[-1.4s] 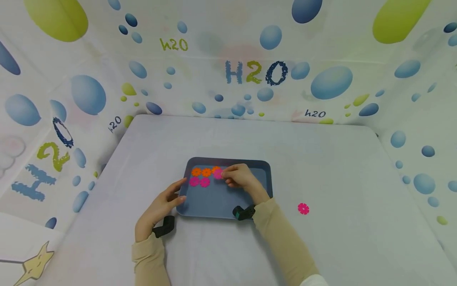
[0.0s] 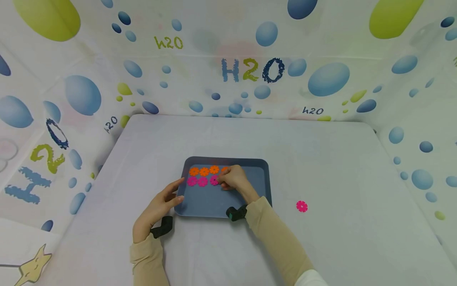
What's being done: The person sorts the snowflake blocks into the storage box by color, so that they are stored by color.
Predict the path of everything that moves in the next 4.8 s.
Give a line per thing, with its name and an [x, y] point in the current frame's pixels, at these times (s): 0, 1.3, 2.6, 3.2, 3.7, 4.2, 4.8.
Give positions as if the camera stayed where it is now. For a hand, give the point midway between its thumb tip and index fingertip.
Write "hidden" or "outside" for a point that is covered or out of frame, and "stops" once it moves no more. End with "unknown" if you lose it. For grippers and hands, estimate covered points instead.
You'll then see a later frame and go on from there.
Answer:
right hand: [212, 180] [213, 179] [225, 169] [244, 167] [266, 177] [279, 188] [289, 199]

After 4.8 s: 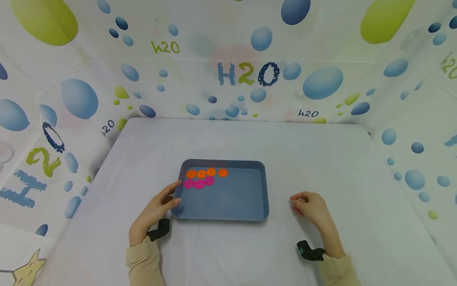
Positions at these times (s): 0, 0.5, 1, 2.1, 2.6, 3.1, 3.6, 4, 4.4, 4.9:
pink snowflake block: [298, 207] [299, 206] [299, 206] [296, 206] [293, 192] [281, 179] [256, 170] [245, 168] [234, 167] [228, 171]
right hand: [286, 200] [293, 205] [294, 207] [293, 206] [289, 193] [276, 176] [250, 167] [240, 166] [229, 164] [223, 168]

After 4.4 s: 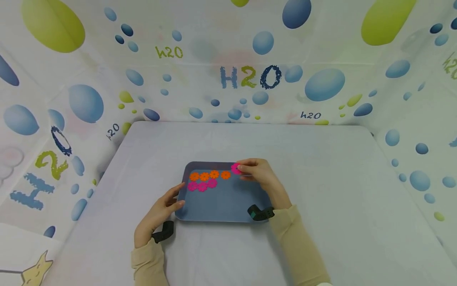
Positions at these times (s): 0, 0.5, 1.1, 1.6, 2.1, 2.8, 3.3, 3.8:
pink snowflake block: [237, 168] [231, 172] [229, 174] [227, 180] [226, 181] stops
right hand: [231, 166] [226, 170] [229, 173] [226, 177] [226, 178] [225, 179] stops

